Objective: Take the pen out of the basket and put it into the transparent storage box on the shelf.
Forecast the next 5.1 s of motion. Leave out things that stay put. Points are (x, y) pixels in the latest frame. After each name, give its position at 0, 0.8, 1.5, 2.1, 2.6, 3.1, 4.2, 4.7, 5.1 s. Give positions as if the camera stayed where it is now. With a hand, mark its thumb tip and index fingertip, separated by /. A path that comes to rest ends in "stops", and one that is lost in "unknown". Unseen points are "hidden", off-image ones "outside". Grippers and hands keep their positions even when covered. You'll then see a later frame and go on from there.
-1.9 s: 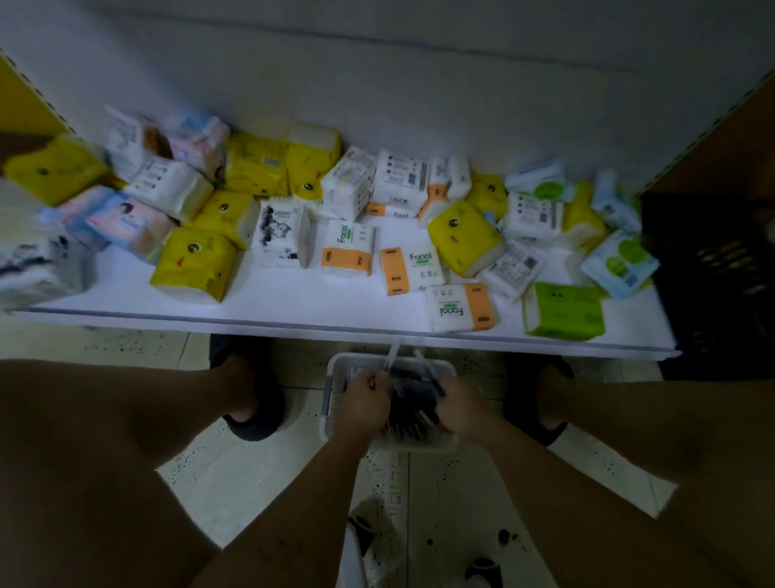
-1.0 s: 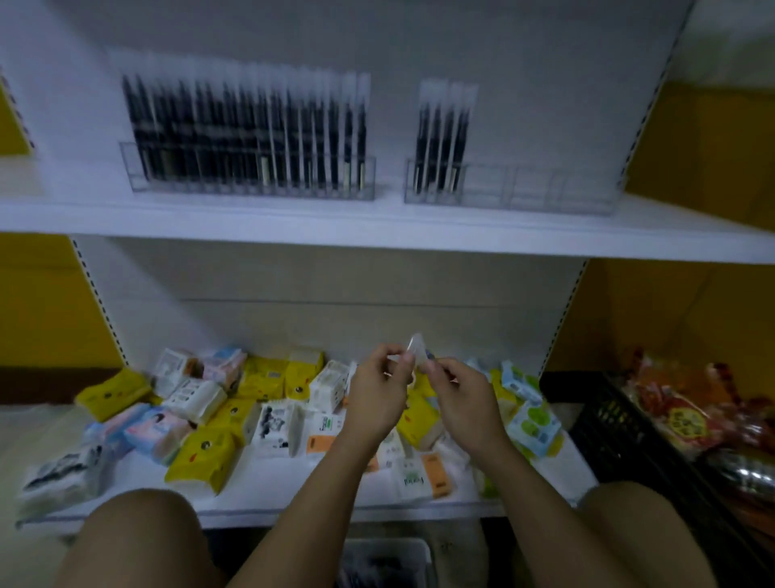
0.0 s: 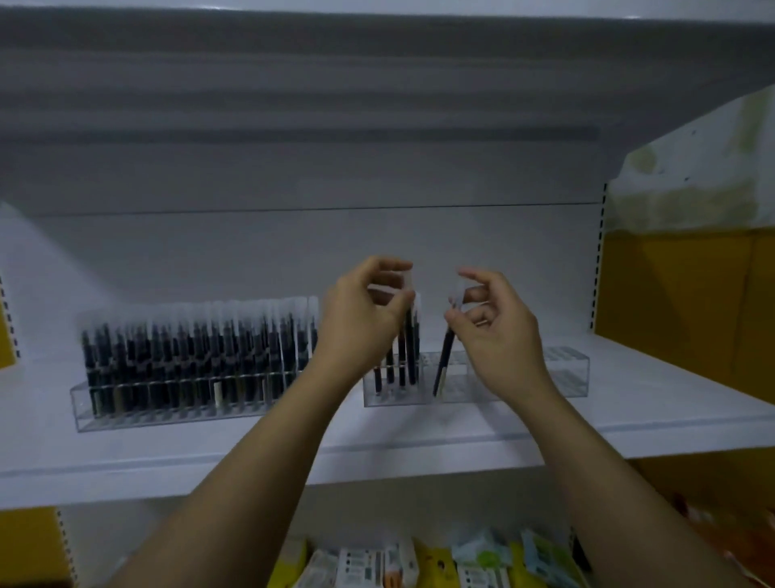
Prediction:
black pen with clear cap: (408, 330) (401, 317) (402, 347) stops
black pen with cream end: (447, 346) (413, 344) stops
left hand: (412, 286)/(411, 264) (407, 268)/(407, 251) (404, 300)/(402, 293) (386, 377)/(383, 342) (376, 584)/(368, 533) outside outside outside outside
right hand: (447, 308)/(457, 269) (410, 327)/(407, 288) (416, 349)/(416, 283) (407, 406)/(422, 336) (402, 581)/(407, 507) outside outside outside outside

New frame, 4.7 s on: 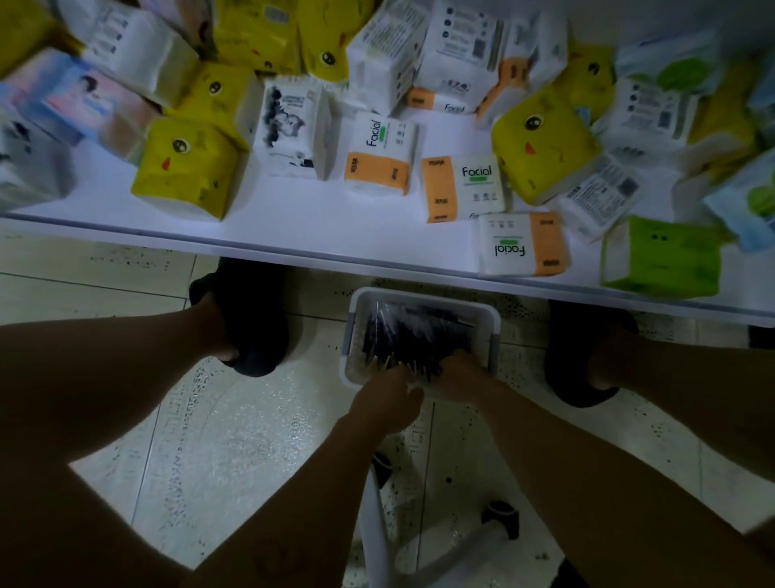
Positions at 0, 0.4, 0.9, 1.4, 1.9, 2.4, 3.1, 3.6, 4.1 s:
black pen with cream end: hidden hidden hidden (403, 325) (434, 332) (453, 256) hidden hidden hidden
black pen with clear cap: hidden hidden (474, 370) (473, 375) (473, 341) (510, 252) hidden hidden hidden
left hand: (418, 385)/(415, 376) (420, 368)/(419, 380) (437, 351)/(433, 351) (418, 327)/(417, 327) (446, 339)/(445, 330) (474, 262)/(469, 280) unknown
right hand: (419, 382)/(433, 368) (459, 365)/(452, 364) (471, 379)/(466, 368) (477, 388)/(474, 375) (484, 354)/(476, 365) (532, 275)/(497, 269) unknown

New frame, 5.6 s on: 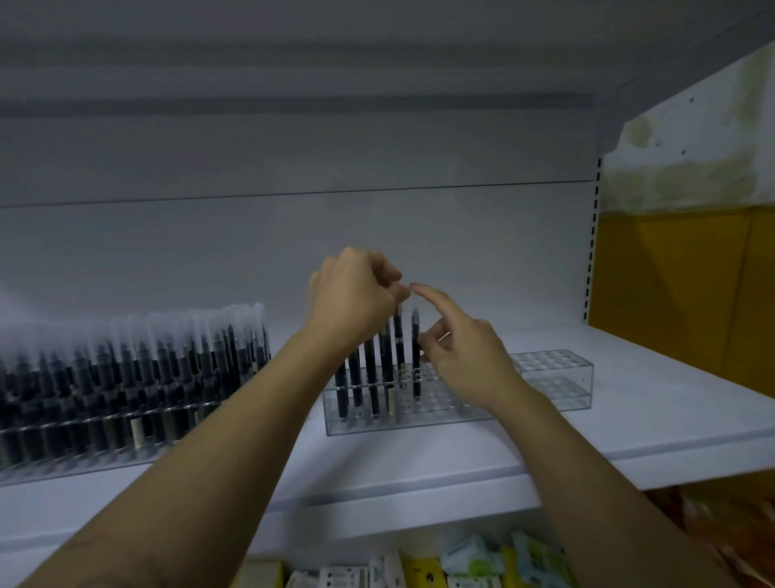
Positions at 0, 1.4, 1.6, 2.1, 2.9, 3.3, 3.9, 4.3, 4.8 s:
left hand: (408, 281)/(401, 277) (379, 539)/(371, 464) outside/(360, 576) outside outside outside outside outside outside
right hand: (418, 332)/(409, 280) (400, 509)/(405, 428) outside/(401, 561) outside outside outside outside outside outside

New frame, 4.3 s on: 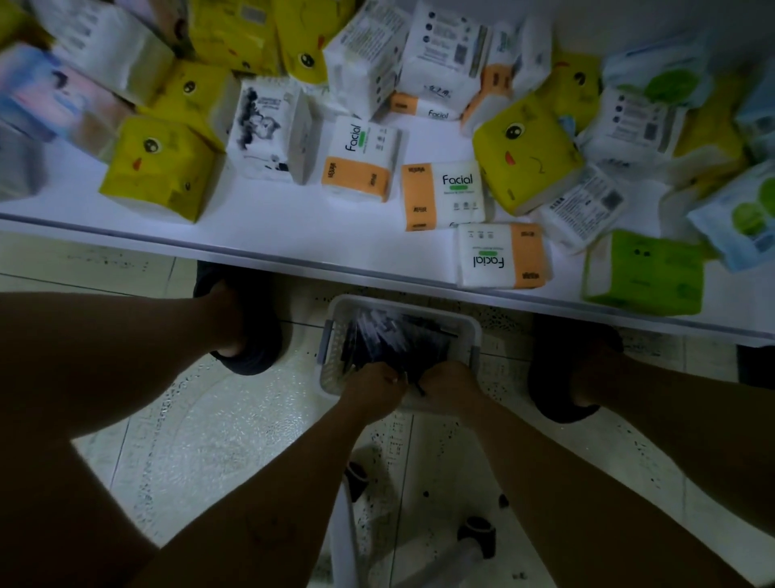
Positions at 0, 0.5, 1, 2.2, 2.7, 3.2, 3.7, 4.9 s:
black pen with clear cap: hidden hidden hidden (425, 289) outside hidden hidden hidden
black pen with cream end: hidden (462, 388) (478, 389) (529, 313) outside hidden hidden hidden
left hand: (402, 381)/(396, 399) (454, 393)/(449, 390) (440, 388)/(430, 382) (425, 358)/(436, 312) unknown
right hand: (427, 387)/(430, 391) (464, 392)/(460, 384) (472, 403)/(472, 396) (527, 317)/(500, 331) unknown

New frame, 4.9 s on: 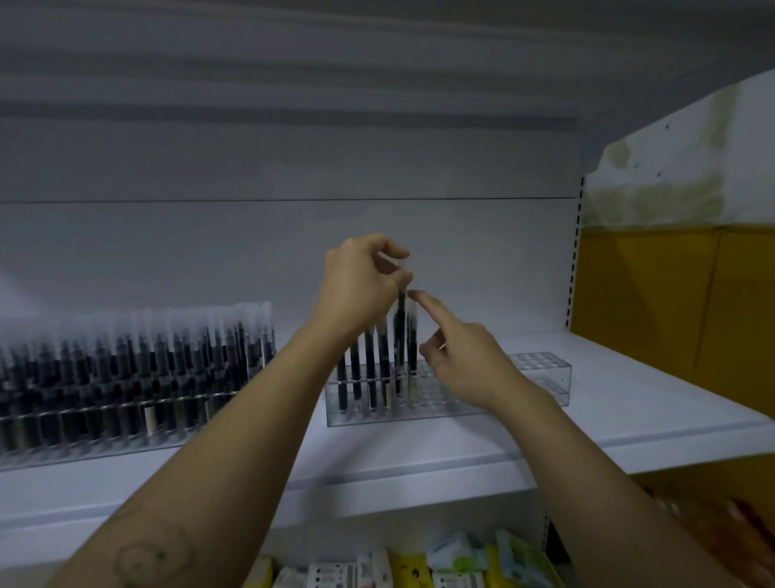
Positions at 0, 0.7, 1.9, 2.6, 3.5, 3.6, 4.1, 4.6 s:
black pen with clear cap: (400, 325) (398, 345) (395, 369) stops
left hand: (408, 267)/(407, 254) (401, 302)/(399, 283) outside outside outside outside outside outside
right hand: (420, 338)/(407, 284) (416, 364)/(430, 285) outside outside outside outside outside outside

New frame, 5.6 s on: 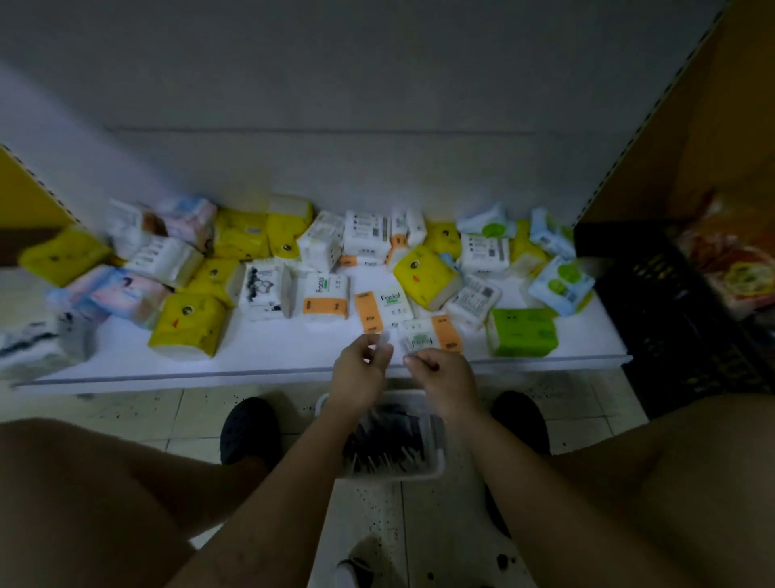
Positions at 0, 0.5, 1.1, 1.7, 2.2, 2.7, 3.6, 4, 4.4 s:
black pen with cream end: (379, 348) (440, 241) outside outside outside outside outside stops
black pen with cream end: (409, 355) (480, 236) outside outside outside outside stops
left hand: (387, 337)/(388, 342) (464, 187)/(458, 156) unknown
right hand: (404, 359)/(409, 375) (477, 182)/(495, 123) unknown

